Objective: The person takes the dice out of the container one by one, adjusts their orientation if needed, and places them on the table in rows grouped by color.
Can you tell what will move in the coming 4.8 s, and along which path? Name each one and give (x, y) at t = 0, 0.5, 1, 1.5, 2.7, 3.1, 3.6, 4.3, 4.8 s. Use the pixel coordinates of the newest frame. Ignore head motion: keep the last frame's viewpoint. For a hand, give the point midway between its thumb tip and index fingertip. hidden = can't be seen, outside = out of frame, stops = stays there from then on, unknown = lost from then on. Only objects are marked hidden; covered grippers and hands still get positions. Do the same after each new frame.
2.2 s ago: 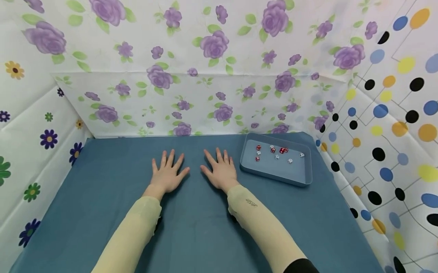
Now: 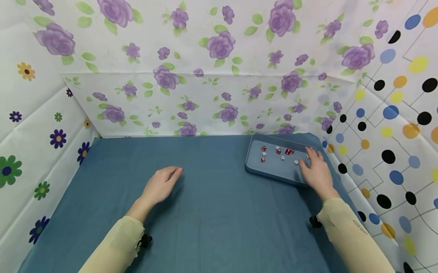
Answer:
blue plastic tray: (281, 160) (281, 160) (281, 160) (282, 160) (269, 159) (259, 158) (245, 158) (229, 157) (221, 156)
small red die: (263, 159) (263, 159) (263, 159) (263, 159) (251, 160) (242, 161) (228, 163) (213, 163) (205, 161)
larger red die: (264, 149) (264, 149) (264, 149) (264, 149) (251, 149) (242, 150) (227, 150) (212, 151) (205, 150)
small red die: (279, 151) (279, 151) (279, 151) (279, 151) (266, 150) (256, 150) (241, 150) (227, 150) (219, 148)
right hand: (298, 152) (306, 162) (307, 165) (308, 164) (296, 161) (286, 159) (272, 157) (257, 155) (249, 153)

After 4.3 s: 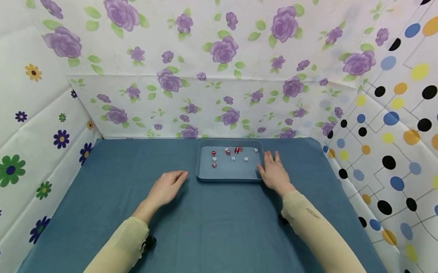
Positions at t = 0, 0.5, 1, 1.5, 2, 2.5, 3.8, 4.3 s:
left hand: (186, 172) (187, 169) (191, 166) (201, 164) (202, 161) stops
right hand: (258, 158) (250, 156) stops

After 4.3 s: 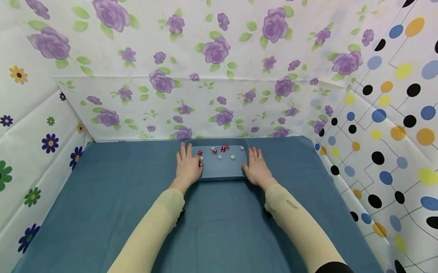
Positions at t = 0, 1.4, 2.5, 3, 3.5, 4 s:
small red die: (201, 164) (201, 161) (197, 179) (197, 189) stops
left hand: (199, 163) (199, 163) (196, 181) (196, 190) stops

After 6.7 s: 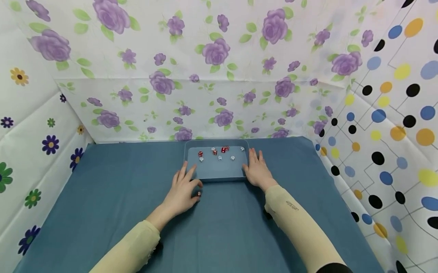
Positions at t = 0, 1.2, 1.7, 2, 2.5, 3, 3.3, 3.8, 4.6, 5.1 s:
left hand: (199, 192) (199, 163) (199, 153) (198, 151) (198, 152) (197, 154) (197, 156) (193, 155) stops

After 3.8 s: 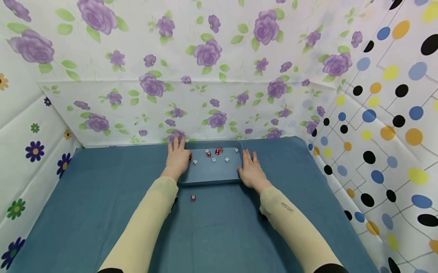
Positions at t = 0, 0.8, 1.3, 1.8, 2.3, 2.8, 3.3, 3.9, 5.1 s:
larger red die: (190, 158) (188, 158) (187, 159) (191, 160) (194, 169) (195, 179) (196, 191) (198, 195) (198, 196)
left hand: (187, 158) (187, 160) (187, 160) (190, 162) (193, 171) (194, 181) (195, 192) (197, 195) (196, 196)

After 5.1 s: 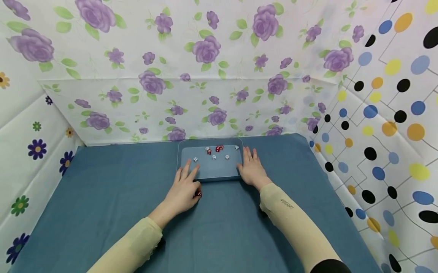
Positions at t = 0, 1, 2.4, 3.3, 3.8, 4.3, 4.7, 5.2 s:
left hand: (197, 193) (199, 193) (203, 175) (205, 155) (206, 149) stops

